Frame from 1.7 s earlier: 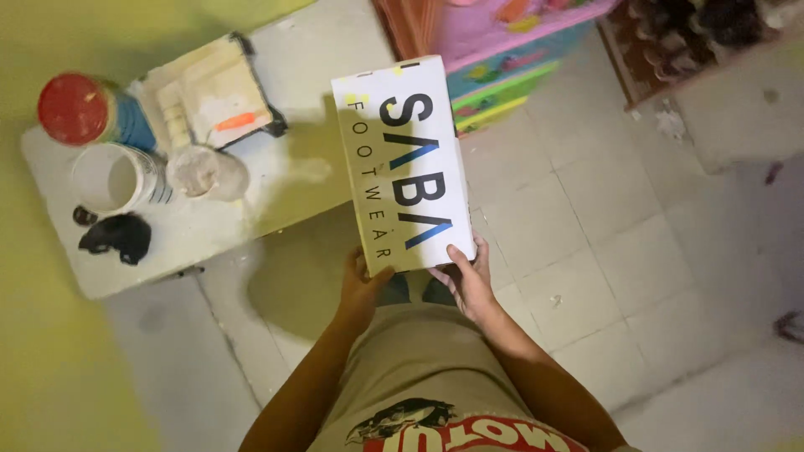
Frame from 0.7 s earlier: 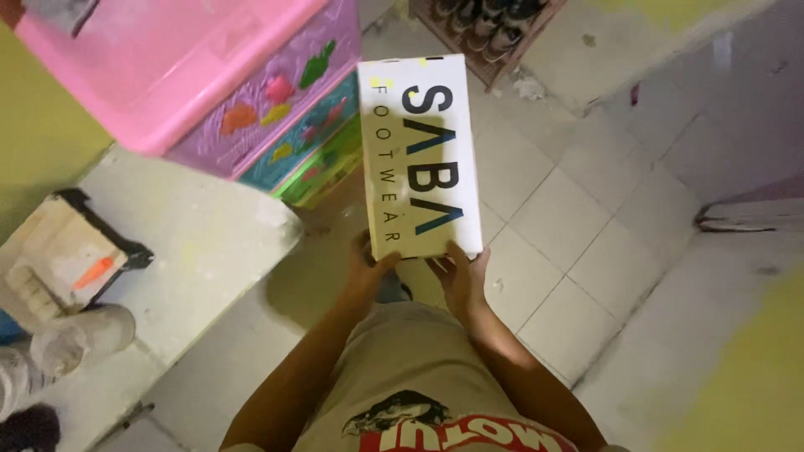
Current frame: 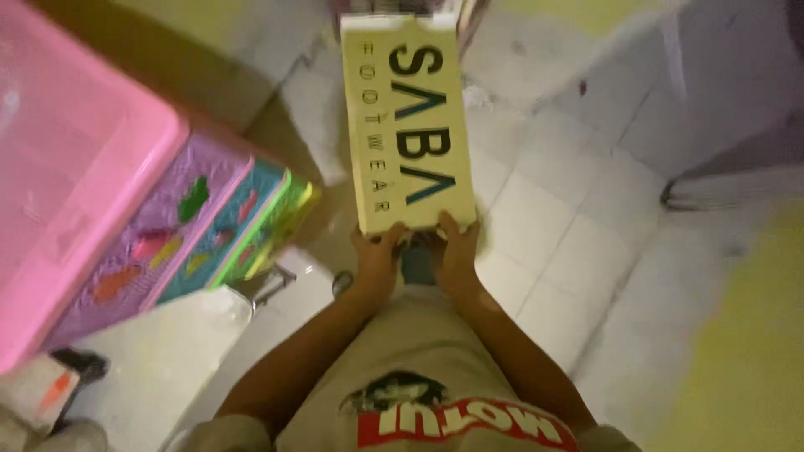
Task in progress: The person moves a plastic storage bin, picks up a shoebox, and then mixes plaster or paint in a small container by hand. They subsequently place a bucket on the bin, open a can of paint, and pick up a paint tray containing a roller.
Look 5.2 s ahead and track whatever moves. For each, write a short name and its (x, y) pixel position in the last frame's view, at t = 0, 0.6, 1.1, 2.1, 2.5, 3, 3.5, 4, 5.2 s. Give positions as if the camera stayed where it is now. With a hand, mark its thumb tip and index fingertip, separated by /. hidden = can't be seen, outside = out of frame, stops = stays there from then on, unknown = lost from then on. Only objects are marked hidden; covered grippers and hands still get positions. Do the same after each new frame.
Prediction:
white SABA Footwear shoebox: (410, 123) (434, 26) outside outside outside outside stops
left hand: (399, 224)/(370, 216) (450, 74)/(418, 82) outside outside outside outside (432, 3)/(411, 8) (387, 98)/(374, 100) (411, 305)/(393, 316)
right hand: (443, 217)/(455, 207) (486, 66)/(489, 71) outside outside outside outside outside (399, 66)/(366, 52) (382, 273)/(345, 285)

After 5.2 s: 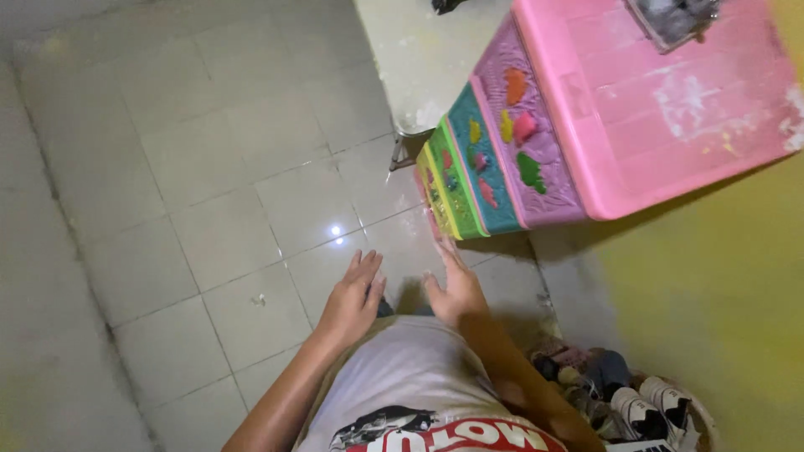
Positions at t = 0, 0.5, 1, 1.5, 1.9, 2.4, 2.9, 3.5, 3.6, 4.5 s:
left hand: (380, 283)/(378, 258) (317, 226)/(317, 203) (289, 103)/(288, 89) (257, 15)/(255, 4) outside outside outside outside outside outside
right hand: (427, 276)/(437, 237) (378, 209)/(392, 175) (344, 90)/(359, 60) (309, 11)/outside outside outside outside outside outside outside

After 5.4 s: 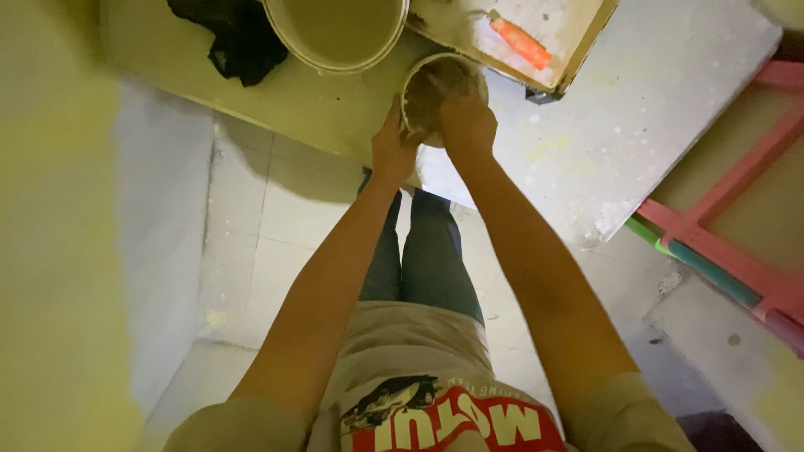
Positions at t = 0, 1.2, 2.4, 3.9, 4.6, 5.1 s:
right hand: (452, 98)/(458, 100) (437, 102)/(444, 102) (437, 107)/(445, 105) (436, 101)/(445, 99) (440, 93)/(449, 91) (435, 90)/(445, 88)

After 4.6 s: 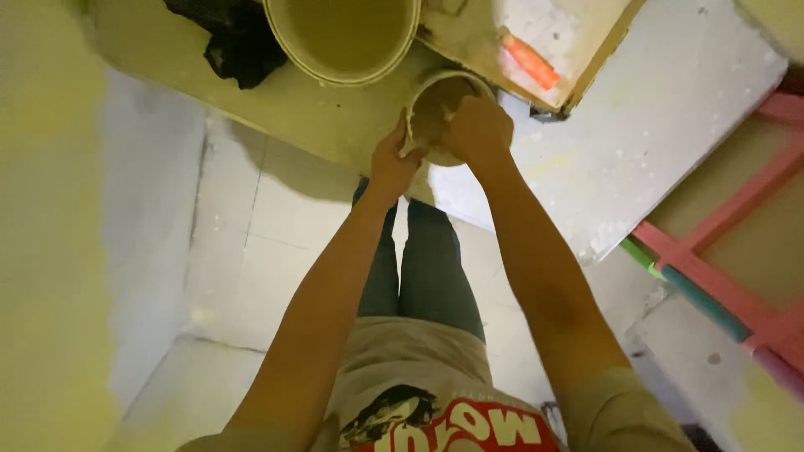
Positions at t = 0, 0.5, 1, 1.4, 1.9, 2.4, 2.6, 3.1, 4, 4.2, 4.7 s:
small plastic plaster container: (451, 114) (458, 115) (466, 105) (460, 116) (458, 114) (450, 114) (454, 112) (439, 119) (429, 210) (450, 235) (530, 311)
plaster-covered scraper: (448, 116) hidden hidden hidden hidden hidden hidden (468, 188) stops
left hand: (425, 143)/(406, 100) (427, 139)/(411, 102) (432, 143)/(420, 103) (428, 138)/(419, 102) (430, 141)/(415, 102) (420, 138)/(411, 104) (424, 135)/(408, 103) (420, 147)/(408, 112) (396, 235)/(399, 195) (410, 243)/(416, 204) (488, 326)/(500, 284)
right hand: (450, 111)/(460, 109) (445, 108)/(456, 106) (447, 109)/(458, 107) (448, 103)/(459, 102) (446, 108)/(458, 107) (444, 107)/(456, 106) (447, 108)/(459, 107) (441, 147)/(459, 132) (426, 250)/(467, 233) (428, 289)/(490, 274) (506, 363)/(510, 358)

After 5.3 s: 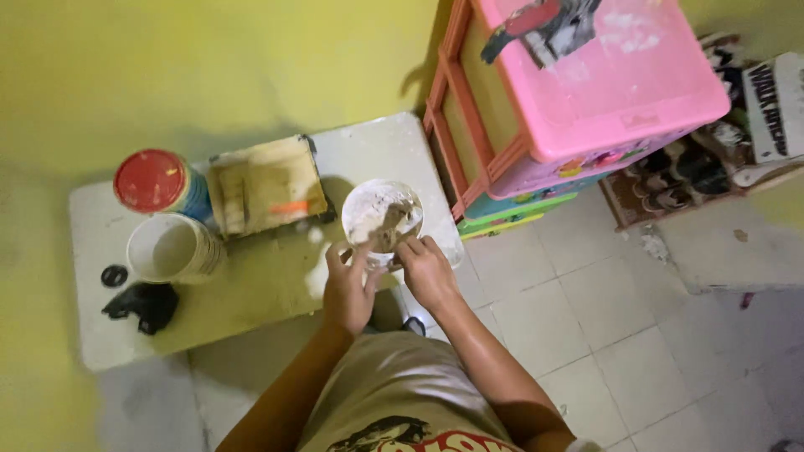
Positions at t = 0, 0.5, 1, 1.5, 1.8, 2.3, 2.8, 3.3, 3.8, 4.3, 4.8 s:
small plastic plaster container: (382, 218) (403, 187) (460, 144) (615, 114) (664, 82) (676, 24) outside outside outside outside outside
left hand: (377, 271)/(367, 240) (384, 231)/(388, 213) (442, 193)/(446, 178) (594, 171)/(605, 154) (639, 141)/(658, 121) (642, 87)/(671, 57) (680, 30)/(685, 4) (694, 11)/outside (679, 15)/outside outside outside
right hand: (407, 261)/(399, 256) (418, 235)/(416, 231) (486, 199)/(480, 179) (637, 169)/(648, 159) (686, 142)/(701, 123) (683, 86)/(702, 61) (726, 36)/(731, 14) (726, 6)/outside outside outside outside

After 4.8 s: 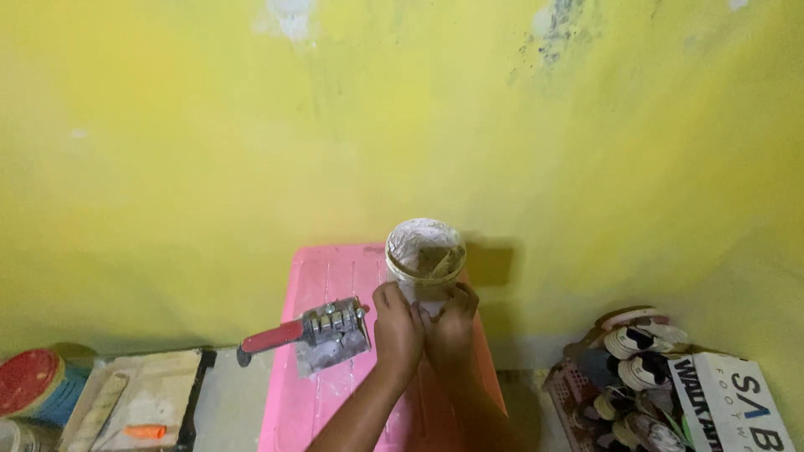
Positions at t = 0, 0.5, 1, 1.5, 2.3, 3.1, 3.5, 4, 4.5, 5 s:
small plastic plaster container: (425, 261) (418, 231) (417, 226) (409, 232) stops
red-handled sharpener tool with grey plate: (319, 330) (319, 330) (319, 330) (319, 330) (298, 335) (316, 279) (322, 253) (321, 242) (313, 248) (313, 248)
left hand: (416, 303)/(398, 286) (410, 272)/(391, 256) (406, 263)/(392, 250) (389, 290)/(384, 283) (313, 351)/(298, 328) (331, 309)/(330, 285) (337, 268)/(331, 257) (349, 264)/(340, 247) (334, 321)/(323, 290) (339, 399)/(321, 360)
right hand: (418, 310)/(444, 288) (417, 283)/(434, 265) (418, 273)/(429, 260) (411, 287)/(418, 279) (328, 346)/(318, 315) (340, 290)/(339, 272) (354, 257)/(355, 237) (351, 246)/(353, 225) (370, 295)/(374, 268) (387, 389)/(387, 349)

